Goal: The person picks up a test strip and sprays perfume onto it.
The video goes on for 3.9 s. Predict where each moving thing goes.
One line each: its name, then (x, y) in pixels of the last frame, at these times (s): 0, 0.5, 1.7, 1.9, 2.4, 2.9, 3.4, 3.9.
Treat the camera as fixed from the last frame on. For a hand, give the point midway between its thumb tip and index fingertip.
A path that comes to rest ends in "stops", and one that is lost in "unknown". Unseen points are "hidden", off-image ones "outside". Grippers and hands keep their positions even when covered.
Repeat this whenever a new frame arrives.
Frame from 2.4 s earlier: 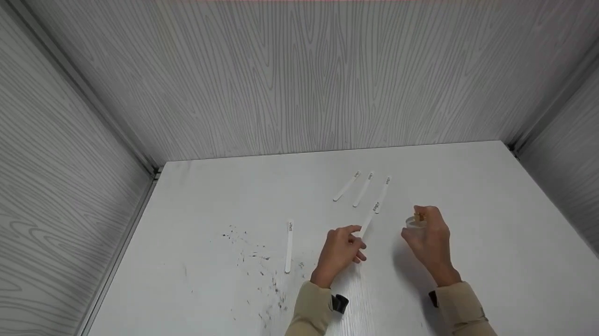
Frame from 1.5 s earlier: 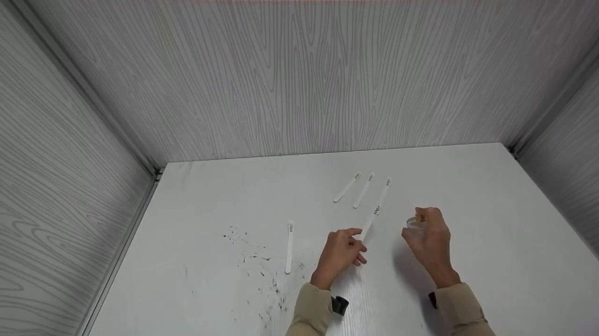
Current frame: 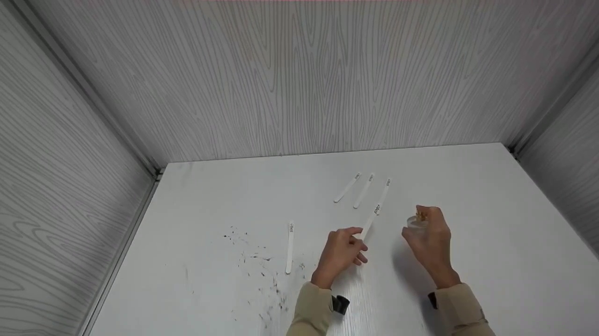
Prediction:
white paper test strip: (368, 225) (368, 225) (367, 225) (366, 223) (362, 219) (354, 208) (341, 193) (340, 191)
left hand: (358, 230) (358, 230) (357, 230) (356, 228) (352, 224) (345, 215) (333, 203) (330, 201)

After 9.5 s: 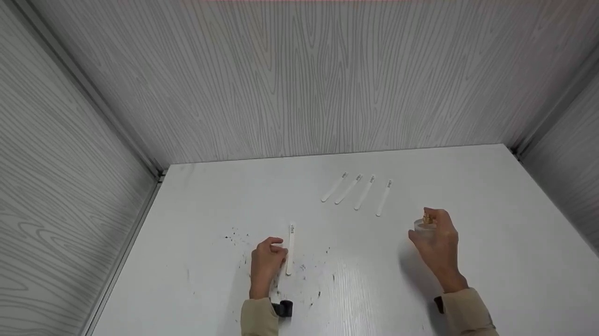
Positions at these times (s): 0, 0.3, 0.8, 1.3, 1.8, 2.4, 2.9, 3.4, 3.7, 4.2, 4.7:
white paper test strip: (291, 249) (291, 249) (291, 249) (291, 248) (287, 249) (290, 243) (292, 243) (295, 246) (296, 245) (305, 242) (317, 239)
left hand: (280, 241) (281, 242) (283, 246) (285, 248) (284, 247) (281, 241) (285, 245) (283, 246) (285, 248) (297, 241) (310, 240)

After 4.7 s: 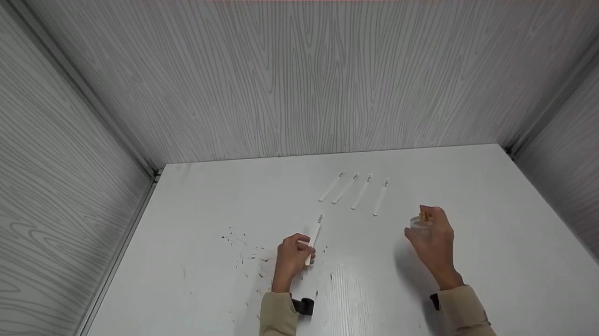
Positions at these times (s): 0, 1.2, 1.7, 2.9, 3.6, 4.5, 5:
white paper test strip: (314, 239) (334, 232) (342, 233) (362, 227) stops
left hand: (308, 240) (330, 234) (337, 233) (357, 230) stops

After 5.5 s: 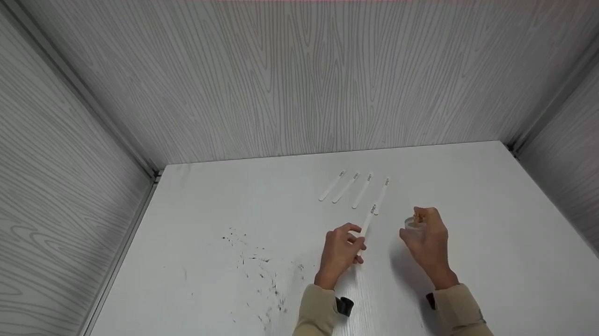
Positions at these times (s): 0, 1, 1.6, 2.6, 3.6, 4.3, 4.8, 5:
white paper test strip: (365, 226) (367, 226) (366, 225) (353, 217) (338, 198) (326, 190) (321, 187) (319, 187)
left hand: (360, 230) (362, 230) (360, 229) (348, 221) (331, 207) (319, 201) (314, 197) (312, 197)

